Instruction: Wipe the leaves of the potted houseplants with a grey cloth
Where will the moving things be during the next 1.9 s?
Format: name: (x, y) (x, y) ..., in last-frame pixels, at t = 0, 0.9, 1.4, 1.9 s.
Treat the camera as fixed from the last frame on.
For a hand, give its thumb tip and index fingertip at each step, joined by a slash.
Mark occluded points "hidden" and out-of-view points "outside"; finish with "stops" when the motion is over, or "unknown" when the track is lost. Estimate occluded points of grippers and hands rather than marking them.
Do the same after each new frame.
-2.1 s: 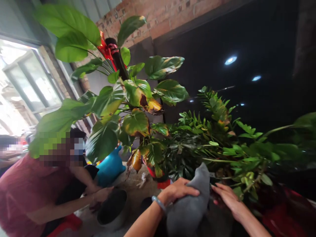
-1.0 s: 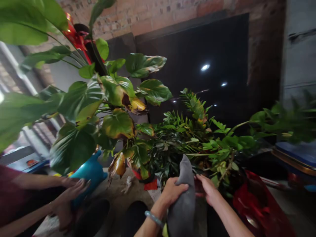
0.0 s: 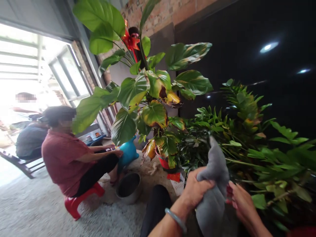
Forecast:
grey cloth: (214, 191) (204, 197) (202, 193) (179, 173)
left hand: (217, 182)/(215, 175) (205, 177)/(207, 185) (199, 176)/(200, 180) (175, 161)/(181, 163)

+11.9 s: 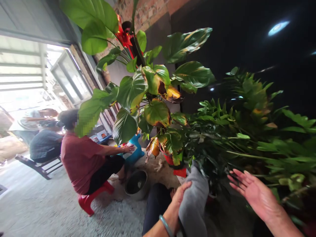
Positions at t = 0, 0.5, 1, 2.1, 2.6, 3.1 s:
grey cloth: (194, 201) (197, 188) (201, 176) (197, 175) (181, 164) (182, 184)

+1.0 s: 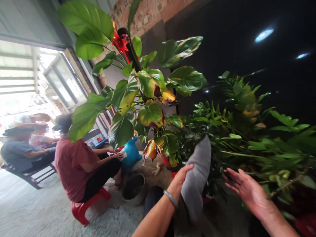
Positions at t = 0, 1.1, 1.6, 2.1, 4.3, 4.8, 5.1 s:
grey cloth: (197, 176) (194, 176) (178, 165) (179, 186) (188, 191) (220, 200) (196, 167)
left hand: (193, 168)/(198, 171) (190, 171)/(192, 174) (173, 158)/(177, 160) (174, 166)/(181, 168) (183, 180)/(189, 177) (219, 191)/(215, 190) (192, 157)/(195, 158)
right hand: (234, 171)/(229, 170) (235, 172)/(230, 171) (235, 172)/(230, 169) (240, 170)/(236, 169) (249, 162)/(256, 165) unknown

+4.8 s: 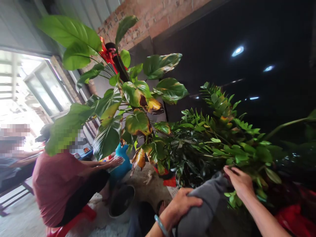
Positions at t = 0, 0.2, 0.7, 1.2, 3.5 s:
grey cloth: (203, 205) (181, 174) (183, 179) (182, 177) (184, 203)
left hand: (202, 197)/(199, 196) (177, 164)/(180, 165) (180, 160)/(179, 162) (179, 158)/(180, 157) (182, 195)/(187, 192)

